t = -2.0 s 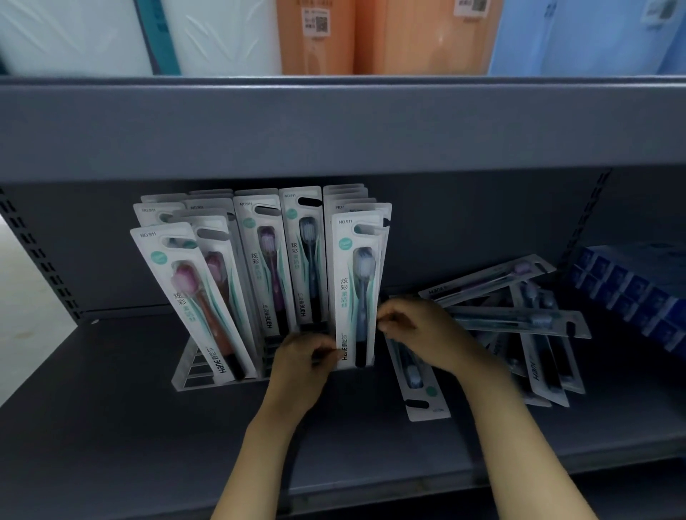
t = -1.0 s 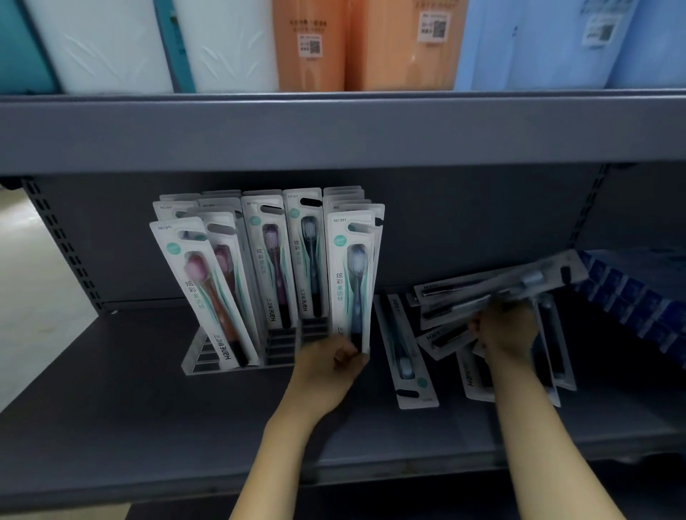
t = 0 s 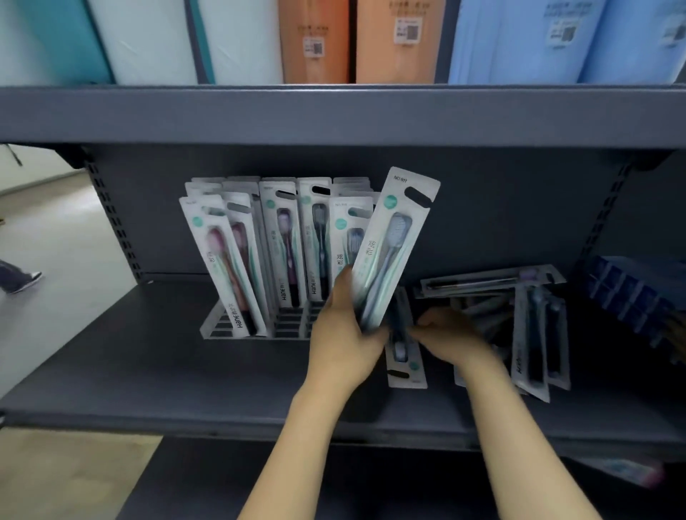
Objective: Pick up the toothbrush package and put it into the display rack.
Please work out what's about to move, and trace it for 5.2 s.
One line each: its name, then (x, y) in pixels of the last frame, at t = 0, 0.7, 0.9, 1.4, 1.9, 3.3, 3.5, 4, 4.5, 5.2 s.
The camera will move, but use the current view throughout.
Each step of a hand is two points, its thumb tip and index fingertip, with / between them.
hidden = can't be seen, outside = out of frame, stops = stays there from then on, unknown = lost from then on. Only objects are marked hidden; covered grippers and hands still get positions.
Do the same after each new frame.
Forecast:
blue toothbrush package: (391, 249) (316, 250) (311, 249) (402, 253) (349, 239) (164, 221) (173, 219) (179, 219) (166, 222) (187, 227)
blue toothbrush package: (403, 343) (394, 328) (396, 324) (420, 306) (367, 283) (273, 269) (267, 266) (262, 250) (258, 242) (261, 244)
left hand: (382, 325)/(358, 260) (333, 319)/(295, 264) (326, 320)/(299, 265) (399, 337)/(387, 267) (355, 310)/(363, 261) (212, 252)/(198, 230) (214, 259)/(199, 231) (217, 259)/(212, 233) (210, 255)/(194, 225) (217, 267)/(212, 246)
right hand: (409, 327)/(420, 348) (388, 329)/(406, 321) (400, 304)/(396, 309) (425, 271)/(415, 285) (396, 268)/(374, 304) (293, 264)/(305, 278) (291, 259)/(301, 276) (290, 246)/(294, 259) (275, 243)/(286, 248) (282, 242)/(292, 249)

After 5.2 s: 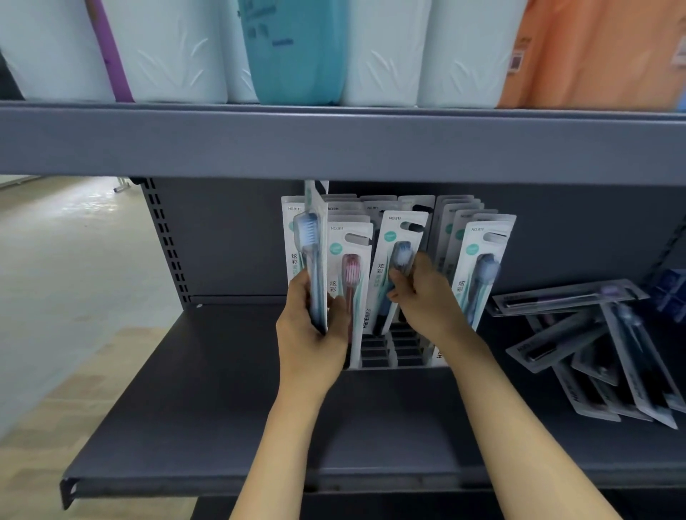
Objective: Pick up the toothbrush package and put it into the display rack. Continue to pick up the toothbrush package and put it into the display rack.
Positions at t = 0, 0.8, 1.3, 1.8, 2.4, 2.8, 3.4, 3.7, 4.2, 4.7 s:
blue toothbrush package: (315, 257) (360, 259) (391, 261) (414, 258) (390, 270) (384, 279) stops
blue toothbrush package: (637, 362) (637, 362) (637, 362) (637, 362) (637, 362) (637, 362) (637, 362) (637, 362) (637, 362) (650, 335)
blue toothbrush package: (660, 361) (660, 361) (660, 361) (660, 361) (660, 361) (660, 361) (660, 361) (660, 361) (660, 361) (662, 332)
purple toothbrush package: (555, 341) (555, 341) (555, 341) (555, 341) (555, 341) (555, 341) (555, 341) (555, 341) (555, 341) (570, 337)
left hand: (339, 300)/(333, 276) (386, 299)/(351, 272) (385, 315)/(363, 294) (335, 293)/(318, 281) (335, 296)/(330, 284) (336, 295)/(332, 287) (425, 290)/(419, 278) (513, 327)/(518, 308) (577, 357)/(534, 318) (603, 364)/(558, 338)
right hand: (392, 267)/(401, 274) (408, 255)/(407, 256) (400, 230)/(424, 245) (429, 230)/(437, 250) (398, 236)/(406, 250) (376, 249)/(396, 258) (474, 256)/(468, 278) (564, 291)/(555, 312) (585, 344)/(627, 336) (612, 348)/(648, 346)

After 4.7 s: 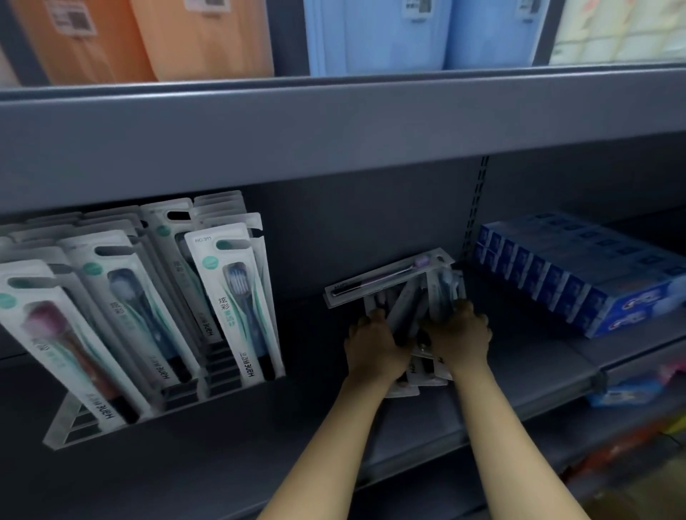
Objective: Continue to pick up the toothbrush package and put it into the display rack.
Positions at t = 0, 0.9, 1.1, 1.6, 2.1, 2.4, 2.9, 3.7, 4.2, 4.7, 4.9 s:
blue toothbrush package: (445, 300) (459, 308) (470, 309) (503, 306) (440, 312) (410, 335) (274, 338) (119, 347) (100, 313) (88, 327) (100, 332)
blue toothbrush package: (461, 292) (459, 286) (459, 285) (493, 272) (441, 250) (405, 262) (236, 288) (64, 320) (20, 323) (3, 339) (6, 336)
purple toothbrush package: (405, 309) (415, 312) (417, 313) (427, 319) (406, 276) (368, 295) (227, 317) (70, 336) (23, 323) (2, 344) (1, 344)
left hand: (415, 336)/(384, 317) (427, 339)/(407, 322) (425, 345)/(424, 336) (434, 319)/(421, 332) (429, 343)/(414, 302) (402, 394)/(400, 359) (263, 397)/(254, 372) (120, 421)/(108, 373) (60, 384)/(50, 362) (56, 391)/(20, 371) (59, 392)/(20, 363)
right hand: (423, 317)/(455, 307) (430, 320)/(467, 310) (441, 320)/(479, 310) (468, 303)/(520, 303) (456, 306)/(435, 288) (422, 334)/(407, 309) (291, 349)/(297, 336) (139, 283)/(168, 298) (129, 248)/(160, 259) (91, 293)/(128, 303) (101, 300)/(134, 312)

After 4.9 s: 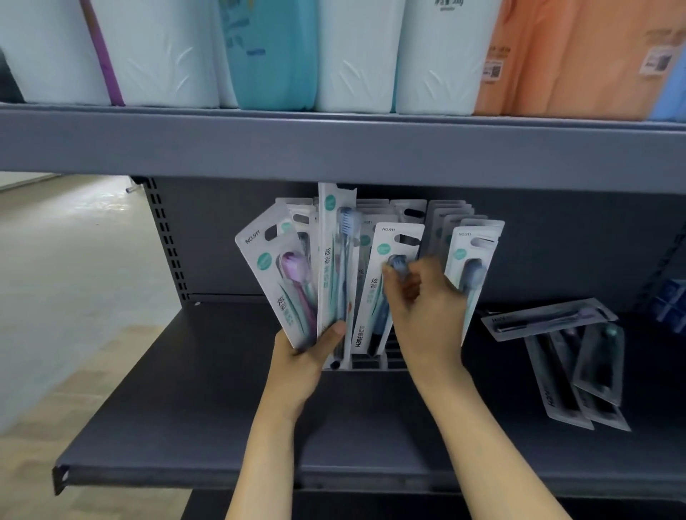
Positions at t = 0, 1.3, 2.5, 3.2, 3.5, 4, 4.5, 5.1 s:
blue toothbrush package: (336, 273) (419, 284) (375, 296) (370, 299) (380, 293) stops
purple toothbrush package: (285, 281) (274, 308) (308, 291) (321, 288) (355, 291) (411, 313) (430, 300) (421, 267)
left hand: (343, 324)/(340, 295) (326, 339)/(332, 333) (313, 324)/(325, 305) (326, 317)/(338, 305) (350, 326)/(365, 309) (391, 342)/(412, 343) (399, 320)/(402, 315) (364, 313)/(375, 323)
right hand: (387, 264)/(401, 279) (442, 239)/(453, 257) (378, 263)/(394, 275) (369, 260)/(391, 259) (399, 243)/(414, 254) (420, 278)/(462, 274) (444, 270)/(452, 270) (431, 244)/(438, 241)

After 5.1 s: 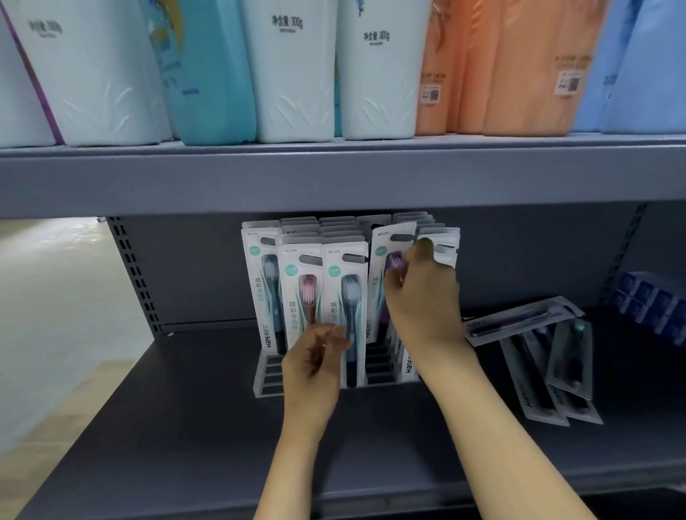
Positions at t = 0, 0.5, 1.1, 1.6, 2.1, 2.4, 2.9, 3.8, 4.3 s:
purple toothbrush package: (388, 281) (379, 275) (380, 276) (378, 276) (376, 276) (376, 275) (376, 273) (380, 272) (378, 279)
left hand: (337, 331)/(348, 340) (338, 338)/(351, 348) (341, 342)/(353, 354) (343, 340)/(354, 350) (348, 338)/(359, 351) (347, 335)/(359, 349) (345, 333)/(358, 345) (356, 283)/(361, 273) (361, 285)/(345, 239)
right hand: (395, 258)/(403, 254) (397, 251)/(398, 228) (401, 248)/(399, 215) (394, 249)/(397, 235) (399, 258)/(385, 221) (398, 255)/(389, 223) (392, 249)/(389, 215) (399, 259)/(390, 223) (384, 263)/(377, 245)

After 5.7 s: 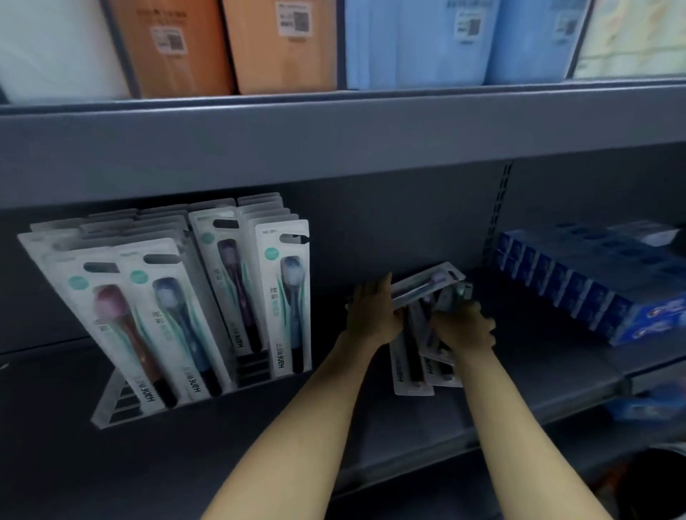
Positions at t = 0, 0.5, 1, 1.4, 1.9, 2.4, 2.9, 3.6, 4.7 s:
purple toothbrush package: (413, 289) (414, 300) (406, 311) (399, 315) (401, 300) (431, 287) (363, 282) (161, 371) (138, 341)
green toothbrush package: (446, 316) (435, 317) (441, 317) (439, 320) (460, 293) (477, 285) (444, 284) (263, 314) (226, 327)
pink toothbrush package: (408, 354) (387, 357) (403, 361) (402, 357) (379, 337) (399, 289) (305, 307) (68, 379) (45, 379)
purple toothbrush package: (434, 359) (416, 354) (415, 356) (415, 357) (439, 327) (443, 330) (396, 321) (207, 353) (174, 364)
left hand: (401, 309)/(385, 269) (407, 312)/(382, 311) (424, 296)/(402, 326) (412, 323)/(397, 331) (409, 300)/(392, 309) (429, 336)/(419, 306) (364, 375)/(365, 338) (228, 450)/(239, 382) (172, 441)/(168, 392)
right hand: (431, 301)/(467, 306) (420, 313)/(443, 317) (416, 316)/(426, 321) (410, 329)/(415, 328) (440, 305)/(469, 296) (455, 294)/(470, 289) (433, 318)/(435, 310) (242, 352)/(276, 321) (258, 247)/(291, 295)

